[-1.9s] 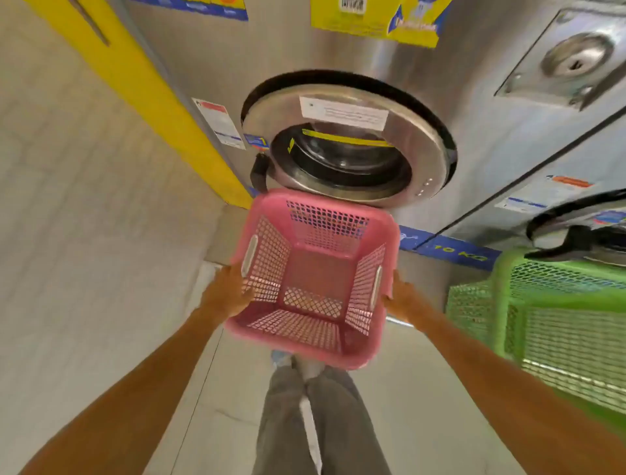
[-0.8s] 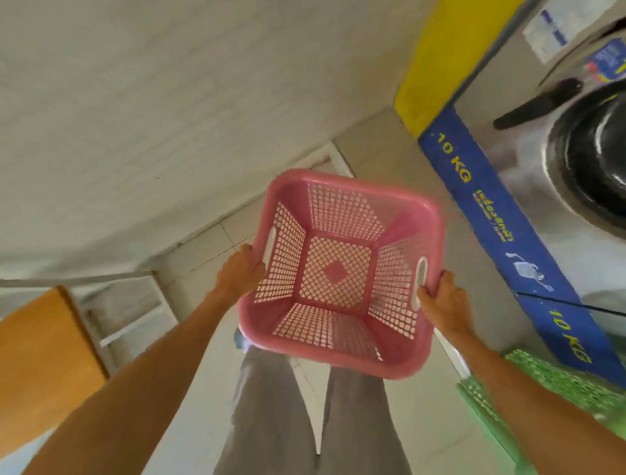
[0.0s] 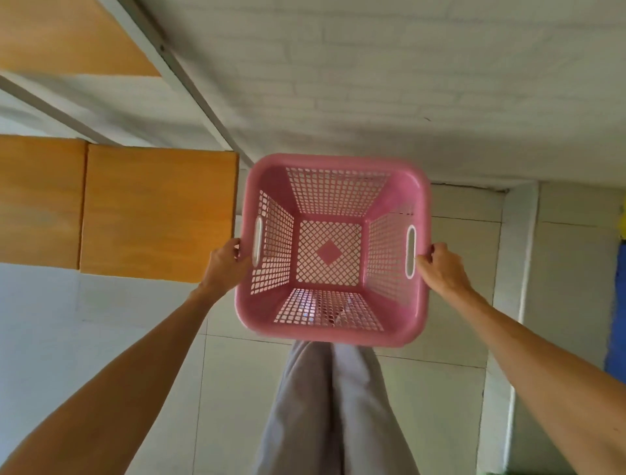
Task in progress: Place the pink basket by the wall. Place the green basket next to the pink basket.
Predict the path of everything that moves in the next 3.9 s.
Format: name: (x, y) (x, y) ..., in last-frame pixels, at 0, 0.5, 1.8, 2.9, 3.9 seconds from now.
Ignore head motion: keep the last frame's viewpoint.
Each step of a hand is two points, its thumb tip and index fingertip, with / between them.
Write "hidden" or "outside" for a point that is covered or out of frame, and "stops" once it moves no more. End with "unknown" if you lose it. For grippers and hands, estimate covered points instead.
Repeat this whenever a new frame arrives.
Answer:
pink laundry basket: (332, 251) (323, 228) (337, 232) stops
left hand: (249, 254)/(245, 249) (262, 237)/(249, 226) (304, 443)/(294, 340) outside outside
right hand: (419, 257)/(426, 257) (396, 250)/(402, 240) (417, 459)/(468, 407) outside outside

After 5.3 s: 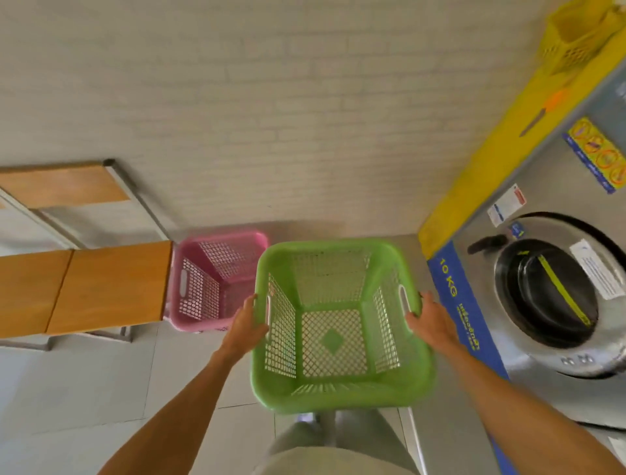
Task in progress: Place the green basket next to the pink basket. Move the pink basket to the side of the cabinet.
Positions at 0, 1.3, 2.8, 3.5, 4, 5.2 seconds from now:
green laundry basket: (338, 328) (330, 274) (332, 267) stops
left hand: (264, 326)/(258, 295) (285, 274)/(283, 257) (246, 238)/(226, 232) outside outside (129, 277)/(129, 263)
right hand: (407, 313)/(420, 302) (378, 263)/(378, 262) (297, 227)/(307, 222) outside outside (204, 256)/(225, 252)

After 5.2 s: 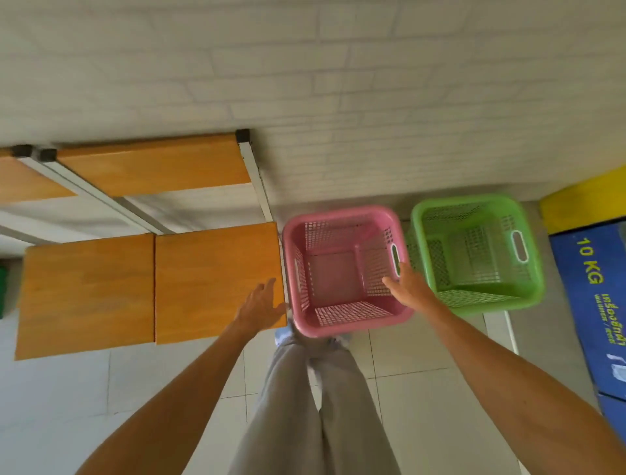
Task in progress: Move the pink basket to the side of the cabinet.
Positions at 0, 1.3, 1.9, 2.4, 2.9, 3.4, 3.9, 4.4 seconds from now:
pink laundry basket: (344, 272) (355, 278) (325, 374) outside outside outside outside outside
left hand: (286, 302)/(272, 277) (297, 289)/(283, 272) (149, 446)/(124, 413) outside outside outside outside outside
right hand: (384, 275)/(399, 264) (419, 264)/(425, 258) (439, 306)/(445, 274) outside outside outside outside outside

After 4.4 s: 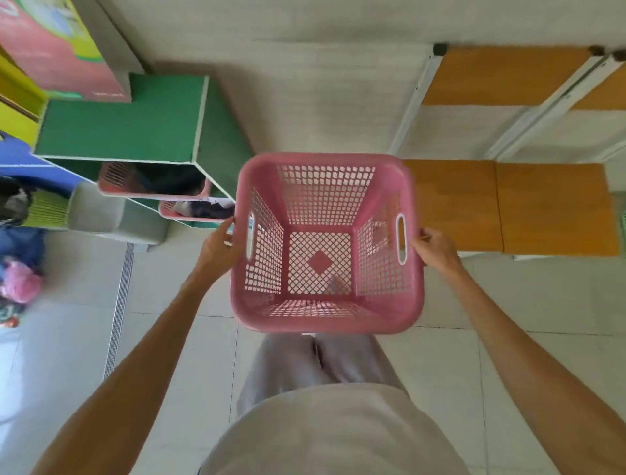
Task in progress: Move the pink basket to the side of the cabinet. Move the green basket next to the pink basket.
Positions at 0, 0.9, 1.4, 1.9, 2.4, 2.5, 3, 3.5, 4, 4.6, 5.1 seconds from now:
pink laundry basket: (325, 247) (311, 197) (310, 193) (310, 202) stops
left hand: (240, 238)/(238, 216) (263, 202)/(259, 184) (262, 200)/(259, 182) (285, 167)/(271, 149) (469, 151)/(472, 115) (543, 182)/(547, 142) outside outside outside outside outside
right hand: (410, 234)/(407, 239) (359, 202)/(361, 203) (358, 196)/(362, 195) (360, 166)/(377, 171) (592, 263)/(609, 279) outside outside outside outside outside outside

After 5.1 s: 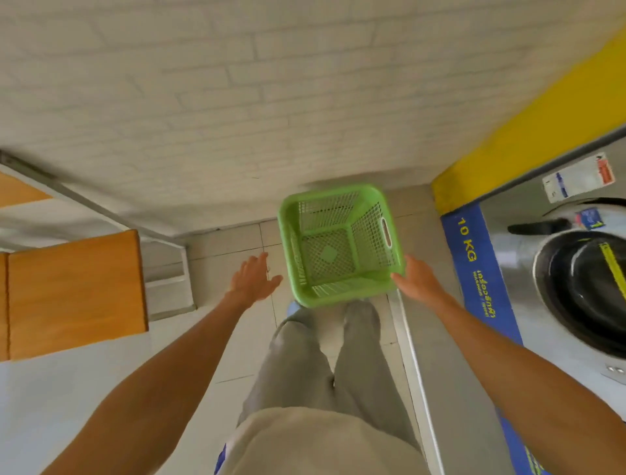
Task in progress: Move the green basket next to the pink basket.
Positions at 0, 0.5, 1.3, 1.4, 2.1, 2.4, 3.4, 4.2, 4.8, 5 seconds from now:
green laundry basket: (338, 247) (335, 247) (280, 280) (251, 305) outside outside outside outside outside outside
left hand: (282, 276)/(265, 253) (303, 256)/(278, 244) (207, 344)/(176, 337) (171, 412)/(133, 412) outside outside outside outside outside outside
right hand: (393, 274)/(409, 261) (387, 240)/(397, 225) (324, 213)/(323, 196) (280, 235)/(275, 213) outside outside outside outside outside outside

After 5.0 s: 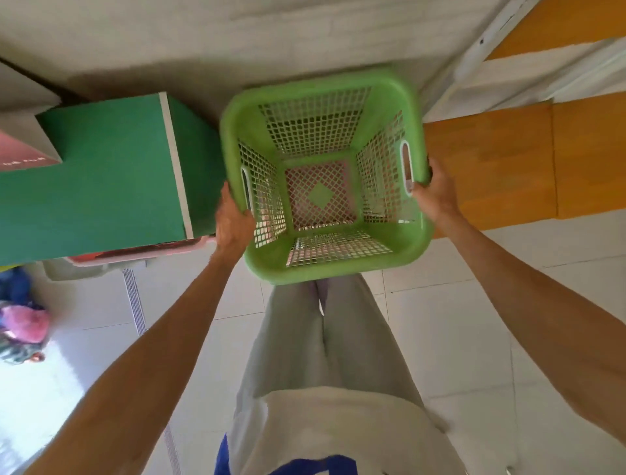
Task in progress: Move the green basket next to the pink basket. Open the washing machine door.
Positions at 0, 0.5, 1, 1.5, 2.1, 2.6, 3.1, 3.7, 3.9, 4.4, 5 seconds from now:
green laundry basket: (324, 182) (322, 184) (324, 186) (330, 209) (330, 209) (330, 209) (330, 209) hidden hidden hidden hidden
left hand: (248, 215)/(227, 183) (275, 211)/(256, 190) (284, 213)/(259, 193) (292, 259)/(260, 223) (400, 348)/(389, 280) outside outside outside outside outside outside
right hand: (412, 183)/(418, 161) (386, 188)/(391, 177) (379, 192)/(389, 180) (405, 220)/(419, 202) (583, 424)/(595, 400) outside outside outside outside outside outside

